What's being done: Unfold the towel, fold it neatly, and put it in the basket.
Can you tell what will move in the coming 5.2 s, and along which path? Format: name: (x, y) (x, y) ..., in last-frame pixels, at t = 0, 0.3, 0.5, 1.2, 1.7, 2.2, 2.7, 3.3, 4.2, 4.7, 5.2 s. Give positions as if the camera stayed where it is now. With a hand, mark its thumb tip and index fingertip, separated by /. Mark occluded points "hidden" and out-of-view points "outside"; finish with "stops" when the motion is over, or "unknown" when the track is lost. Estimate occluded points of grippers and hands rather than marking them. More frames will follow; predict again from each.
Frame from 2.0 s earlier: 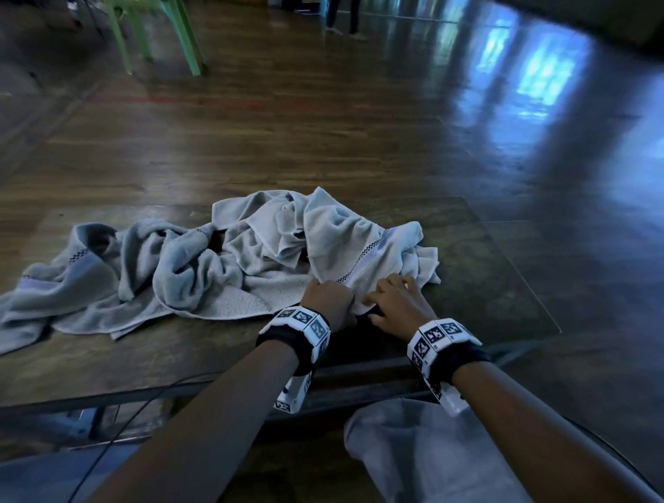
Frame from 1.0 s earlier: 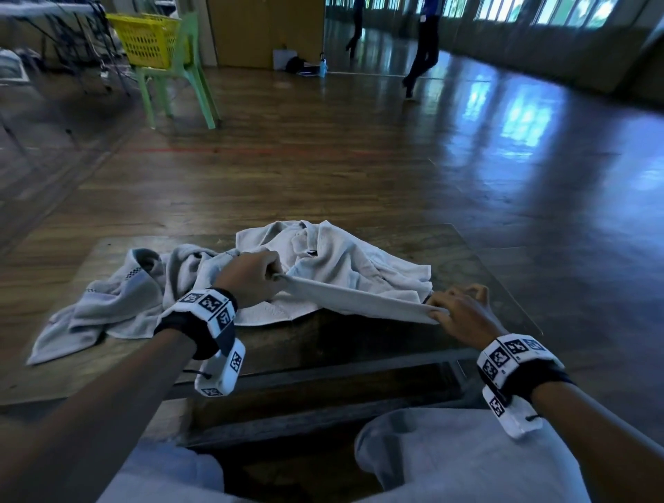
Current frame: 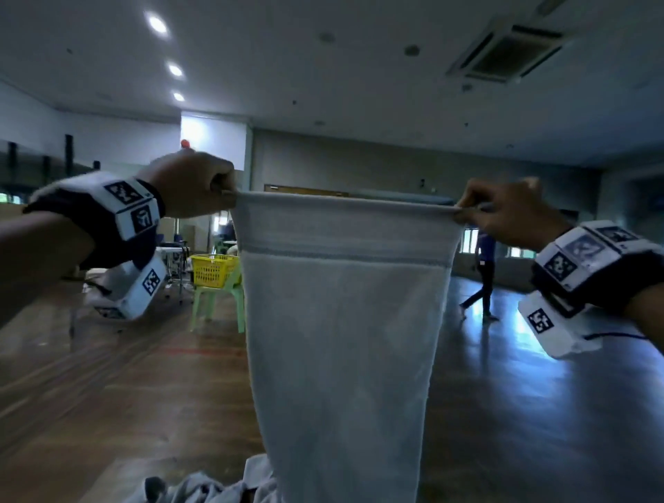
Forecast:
light grey towel with checkered stripe: (342, 347) (325, 332) (316, 342) (295, 452) outside outside outside outside outside (303, 493) outside
right hand: (447, 215)/(462, 214) (457, 163)/(471, 157) (436, 191)/(449, 188) (375, 323)/(376, 324) outside outside outside outside outside (417, 436)/(410, 425) (392, 474)/(387, 471)

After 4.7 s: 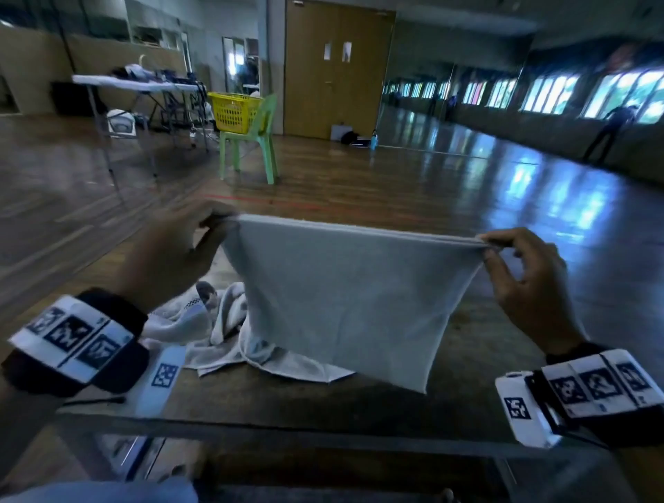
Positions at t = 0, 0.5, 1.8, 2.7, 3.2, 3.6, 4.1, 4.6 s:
light grey towel with checkered stripe: (348, 296) (332, 350) (328, 384) (332, 409) (334, 413) (335, 411) (334, 415) (325, 400)
right hand: (489, 252)/(482, 241) (437, 293)/(431, 290) (423, 448)/(409, 426) (409, 375)/(401, 376) (368, 379)/(366, 375) (372, 373)/(374, 371) (403, 375)/(403, 374) (340, 405)/(342, 378)

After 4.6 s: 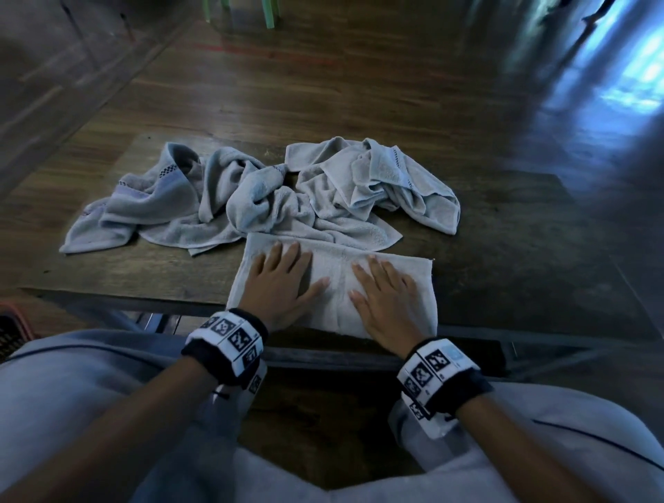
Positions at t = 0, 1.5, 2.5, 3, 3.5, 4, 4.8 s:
light grey towel with checkered stripe: (334, 285) (328, 277) (268, 279) (271, 287) (263, 291) (265, 281) (348, 299)
left hand: (326, 283)/(310, 251) (392, 328)/(384, 316) (210, 289)/(209, 299) (226, 294)/(215, 302) (211, 292)/(205, 293) (202, 262)/(194, 255) (318, 251)/(319, 245)
right hand: (351, 291)/(354, 262) (422, 240)/(417, 234) (256, 226)/(255, 225) (256, 239)/(254, 229) (256, 244)/(259, 234) (285, 231)/(277, 209) (384, 264)/(384, 246)

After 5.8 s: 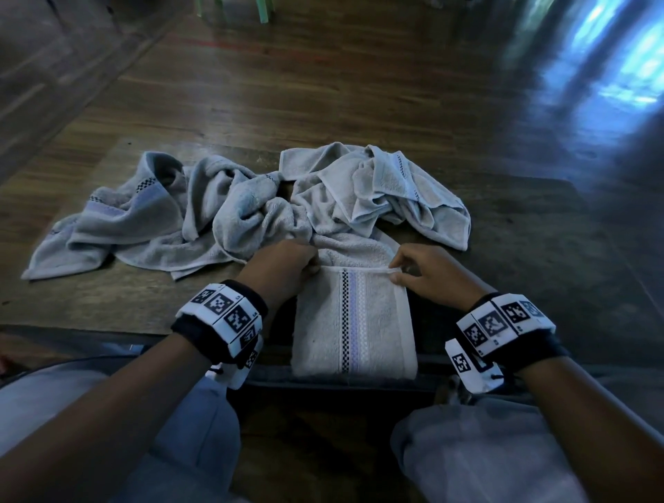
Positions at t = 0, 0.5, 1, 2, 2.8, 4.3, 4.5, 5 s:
light grey towel with checkered stripe: (353, 322) (354, 320) (354, 319) (356, 322) (202, 362) outside outside outside
left hand: (315, 264)/(314, 266) (309, 272)/(315, 266) (344, 314)/(333, 274) (313, 300)/(294, 267) outside/(12, 118) outside outside outside
right hand: (390, 279)/(391, 270) (393, 271)/(392, 269) (371, 311)/(387, 274) (393, 303)/(403, 293) (405, 209)/(384, 117) outside outside outside/(1, 387)

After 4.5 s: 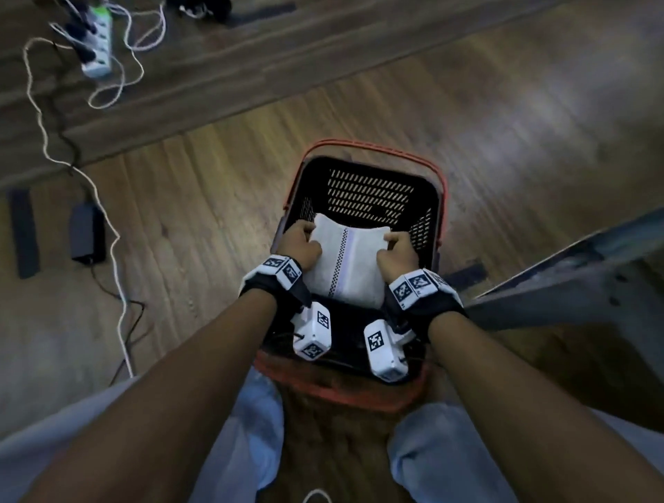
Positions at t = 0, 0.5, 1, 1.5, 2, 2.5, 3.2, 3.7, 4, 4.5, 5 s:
light grey towel with checkered stripe: (345, 262) (358, 241) (359, 240) (355, 258) (355, 258) hidden hidden hidden hidden hidden hidden
left hand: (314, 242)/(315, 226) (337, 229)/(338, 215) (343, 235)/(340, 231) (393, 101)/(374, 100) unknown
right hand: (385, 254)/(386, 239) (381, 237)/(385, 223) (370, 242)/(375, 231) (482, 126)/(469, 130) unknown

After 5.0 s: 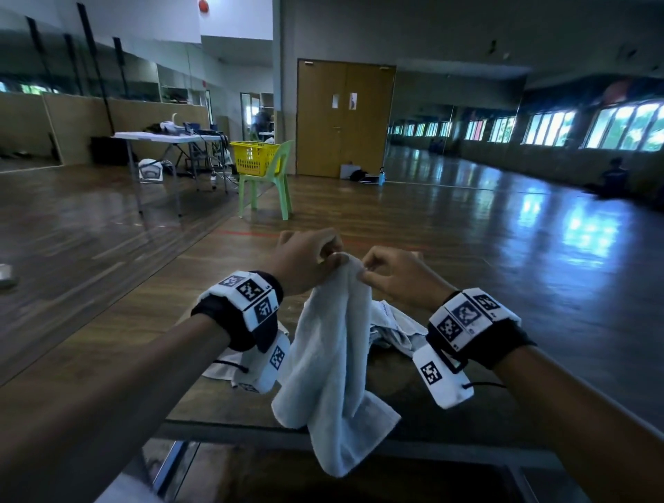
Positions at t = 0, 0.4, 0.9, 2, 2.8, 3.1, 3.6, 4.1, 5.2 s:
light grey towel with checkered stripe: (332, 363) (368, 352) (371, 370) (344, 340) (349, 344) (342, 341) (347, 347) (367, 324) (353, 219)
left hand: (344, 255)/(338, 257) (295, 292)/(284, 291) (375, 301)/(353, 301) (272, 278)/(262, 278) (313, 284)/(304, 287) (323, 264)/(313, 267) (339, 276)/(329, 277) (294, 287)/(292, 289) outside
right hand: (355, 274)/(362, 276) (399, 244)/(407, 245) (370, 267)/(374, 267) (424, 253)/(431, 256) (352, 273)/(355, 274) (350, 276)/(350, 278) (355, 267)/(352, 265) (415, 228)/(413, 228) (515, 19)/(517, 5)

